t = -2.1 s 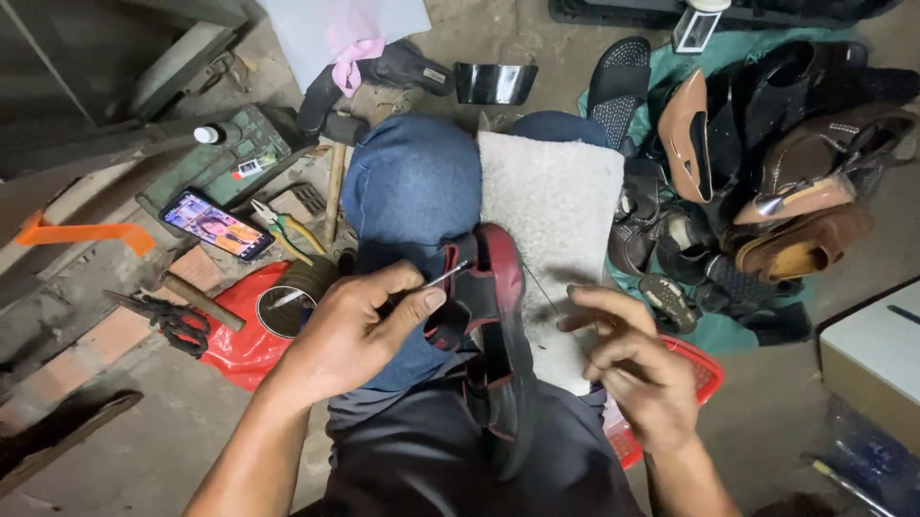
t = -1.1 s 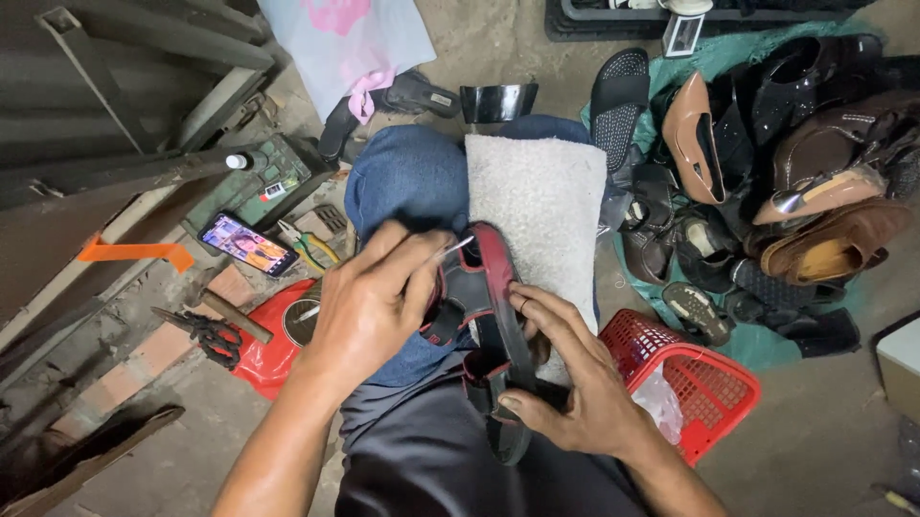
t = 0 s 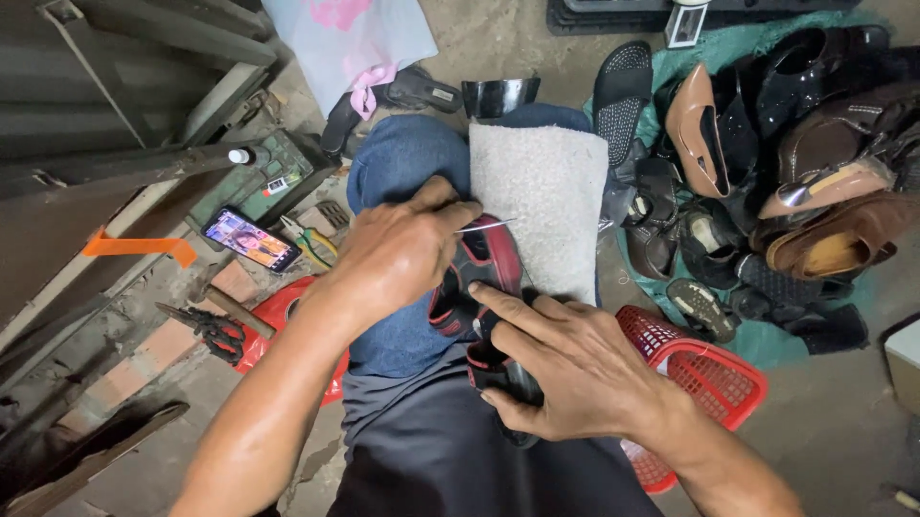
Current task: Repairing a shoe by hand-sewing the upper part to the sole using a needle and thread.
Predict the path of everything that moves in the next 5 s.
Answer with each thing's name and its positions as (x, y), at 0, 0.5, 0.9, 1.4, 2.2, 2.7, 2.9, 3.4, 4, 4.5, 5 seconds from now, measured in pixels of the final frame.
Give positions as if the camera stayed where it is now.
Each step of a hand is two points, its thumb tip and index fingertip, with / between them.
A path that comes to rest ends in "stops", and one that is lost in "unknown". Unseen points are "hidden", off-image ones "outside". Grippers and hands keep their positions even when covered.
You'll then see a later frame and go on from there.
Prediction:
black and red sandal: (492, 323) (498, 327) (496, 320) (495, 331) (483, 328) (483, 325) (487, 323) (498, 328) (508, 330) (514, 330) (507, 322)
sewing awl needle: (480, 227) (485, 262) (488, 240) (498, 265) (446, 244) (159, 268) (250, 264) (462, 253) (481, 304) (480, 297) (447, 297)
black sewing thread: (523, 273) (523, 273) (523, 273) hidden hidden (376, 255) (385, 245) (539, 302) (547, 306) (559, 333) (554, 278)
left hand: (439, 240)/(476, 209) (464, 296)/(465, 299) (468, 254)/(447, 256) (471, 244)/(464, 253) (461, 258)/(458, 219) (178, 276)/(161, 263) (326, 291)/(339, 269) (430, 263)/(452, 225) (451, 309)/(481, 256) (456, 292)/(486, 256) (441, 303)/(452, 266)
right hand: (488, 391)/(512, 350) (497, 388)/(504, 339) (496, 387)/(511, 345) (493, 390)/(499, 342) (478, 388)/(490, 341) (495, 387)/(502, 308) (543, 306)/(547, 265) (544, 333)/(538, 316) (571, 366)/(564, 355) (612, 432)/(597, 417) (538, 371)/(542, 317)

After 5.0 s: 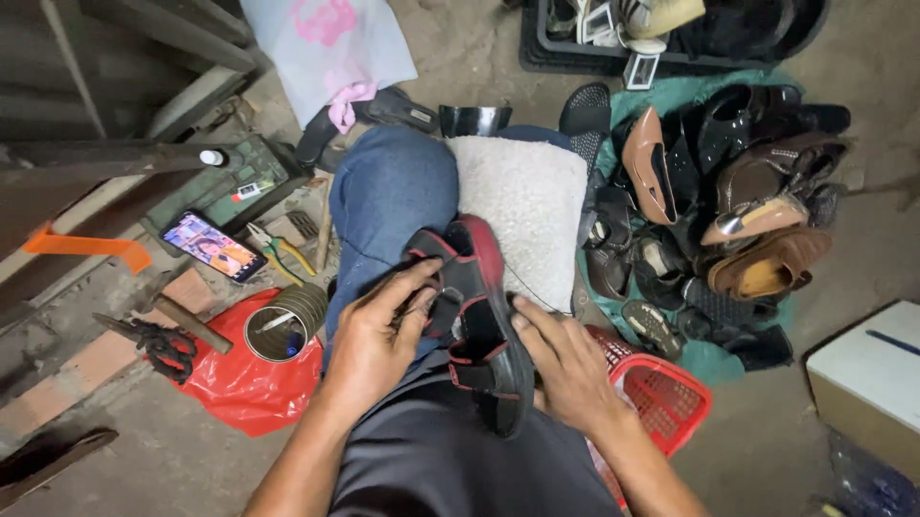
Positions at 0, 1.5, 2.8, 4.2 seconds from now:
black and red sandal: (484, 325) (622, 284) (608, 284) (513, 279)
sewing awl needle: (431, 294) (531, 219) (484, 278) hidden
left hand: (425, 300)/(438, 264) (519, 231)/(516, 227) (469, 325)/(504, 276) (505, 265)/(484, 258)
right hand: (514, 373)/(519, 319) (608, 320)/(656, 243) (600, 311)/(647, 248) (563, 329)/(585, 286)

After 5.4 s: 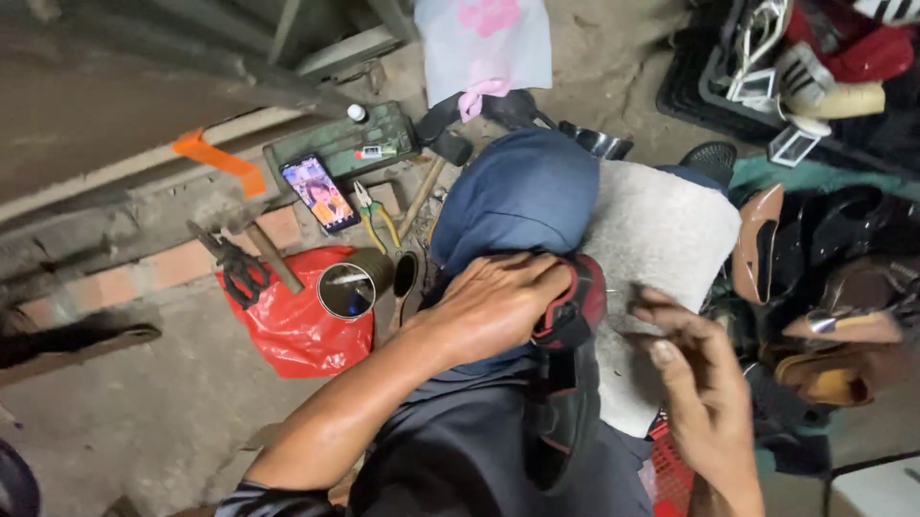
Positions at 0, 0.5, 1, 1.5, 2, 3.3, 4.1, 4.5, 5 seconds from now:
black and red sandal: (569, 362) (568, 352) (581, 357) (585, 345) (589, 345) (587, 344) (587, 346) (601, 343) (643, 330)
sewing awl needle: (611, 292) (621, 292) (630, 293) hidden hidden (469, 277) (547, 289) (558, 293) (601, 274)
black sewing thread: (621, 330) (628, 340) (634, 307) hidden hidden (526, 272) (643, 343) hidden hidden
left hand: (523, 301)/(552, 289) (542, 285)/(555, 284) (565, 290)/(575, 288) (564, 297)/(575, 285) (552, 270)/(554, 272) (497, 287)/(441, 289) (540, 287)/(554, 261) (544, 293)/(531, 297) (561, 260)/(556, 276)
right hand: (663, 344)/(650, 320) (728, 371)/(716, 357) (643, 311)/(643, 291) (649, 331)/(636, 267) (650, 319)/(618, 259) (654, 325)/(658, 276) (680, 480)/(660, 460) (588, 482)/(667, 333) (736, 444)/(677, 414)

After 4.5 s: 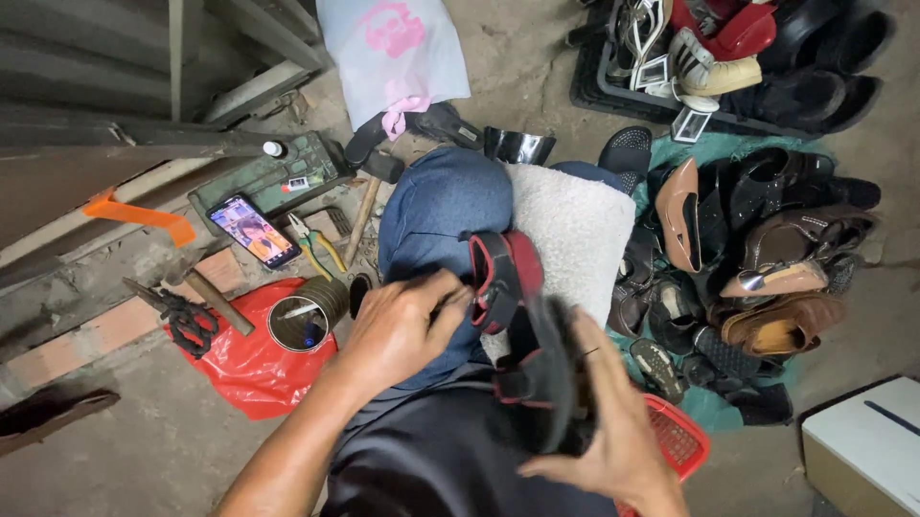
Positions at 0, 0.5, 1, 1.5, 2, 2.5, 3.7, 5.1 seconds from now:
black and red sandal: (526, 337) (566, 319) (582, 312) (586, 309) (577, 314) (582, 311) (582, 307) (505, 352)
sewing awl needle: (476, 297) (511, 274) (525, 263) (530, 254) (516, 290) (523, 292) (527, 258) (331, 267)
left hand: (462, 300)/(452, 305) (473, 266)/(470, 282) (480, 263)/(511, 225) (482, 265)/(502, 259) (485, 293)/(506, 267) (484, 288)/(509, 251) (501, 255)/(503, 257) (368, 250)/(346, 275)
right hand: (522, 474)/(580, 319) (655, 412)/(613, 392) (680, 388)/(619, 354) (649, 382)/(668, 368) (631, 356)/(608, 357) (634, 343)/(609, 324) (626, 348)/(603, 327) (720, 317)/(719, 310)

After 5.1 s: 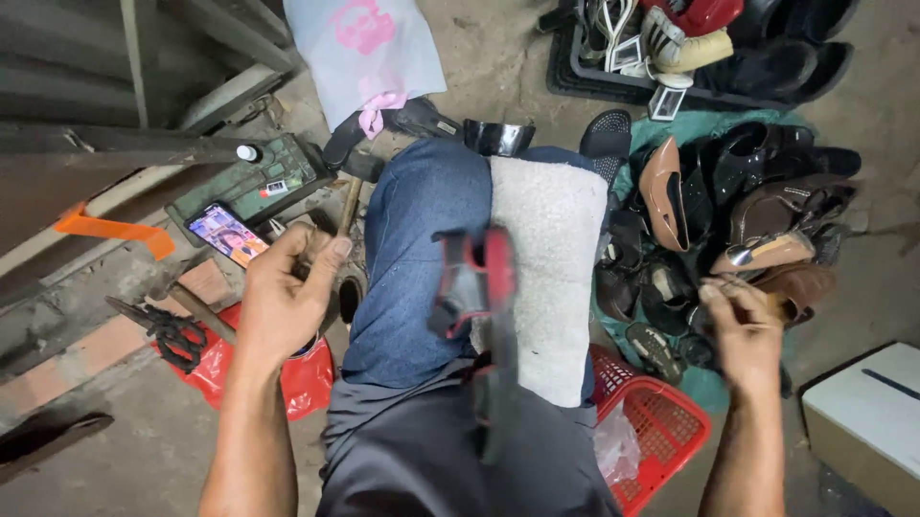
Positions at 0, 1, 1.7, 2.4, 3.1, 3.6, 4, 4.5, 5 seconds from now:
black and red sandal: (489, 337) (501, 336) (510, 336) (585, 313) (608, 314) (602, 314) (625, 310) (555, 352) (572, 297)
sewing awl needle: (305, 263) (475, 307) (490, 296) (431, 285) (523, 292) (522, 290) (517, 295) hidden hidden
black sewing thread: (618, 263) (541, 301) (552, 304) (386, 267) (386, 267) (386, 267) (386, 267) (386, 267) hidden
left hand: (341, 243)/(321, 270) (442, 303)/(461, 278) (459, 300)/(474, 286) (405, 324)/(420, 283) (510, 344)/(545, 299) (519, 342)/(551, 290) (511, 336)/(546, 284) (474, 308)/(488, 294) (500, 263)/(472, 275)
right hand: (705, 290)/(703, 283) (560, 323)/(555, 315) (636, 362)/(636, 394) (684, 325)/(678, 357) (670, 351)/(703, 334) (675, 350)/(698, 337) (674, 351)/(655, 319) (526, 420)/(581, 318) (651, 409)/(601, 302)

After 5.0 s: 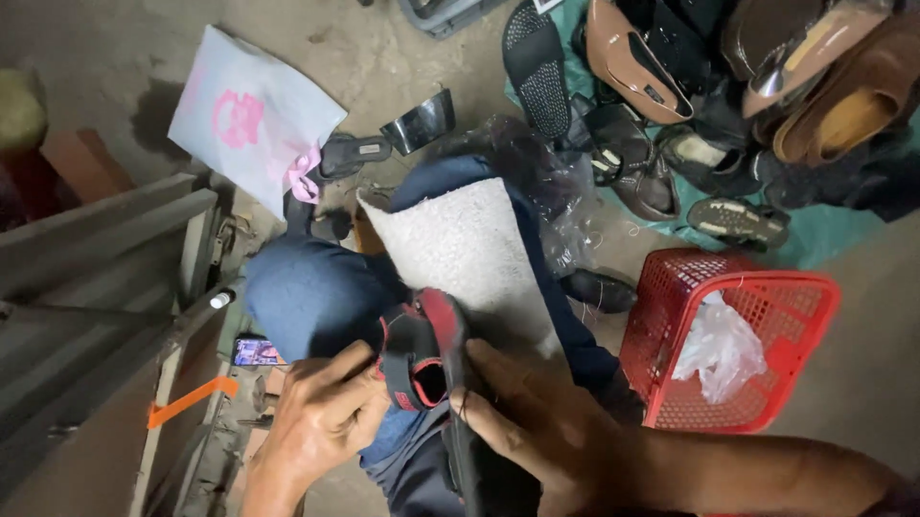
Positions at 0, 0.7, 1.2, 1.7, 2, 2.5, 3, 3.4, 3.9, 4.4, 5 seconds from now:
black and red sandal: (443, 395) (429, 414) (427, 430) (418, 425) (423, 422) (431, 416) (421, 430) (437, 429) (429, 432) (434, 408) (419, 422)
sewing awl needle: hidden hidden (426, 366) (407, 361) (417, 349) (424, 339) (410, 352) (430, 349) (419, 354) hidden hidden
black sewing thread: hidden hidden (490, 364) (482, 360) (453, 331) (463, 358) (460, 357) (459, 344) (470, 349) (460, 318) (477, 369)
left hand: (379, 372)/(353, 406) (368, 390)/(375, 340) (369, 401)/(372, 405) (360, 395)/(365, 387) (369, 404)/(367, 368) (377, 403)/(372, 368) (362, 420)/(355, 374) (377, 421)/(367, 376) (366, 416)/(365, 380) (381, 395)/(377, 374) (372, 394)/(374, 376)
right hand: outside/(461, 401) outside/(455, 408) (451, 388)/(427, 350) (434, 392)/(424, 349) (441, 377)/(427, 356) (421, 390)/(415, 384) (441, 412)/(430, 397) (430, 408)/(414, 338) (453, 405)/(458, 403) (441, 363)/(422, 347) (445, 340)/(375, 349)

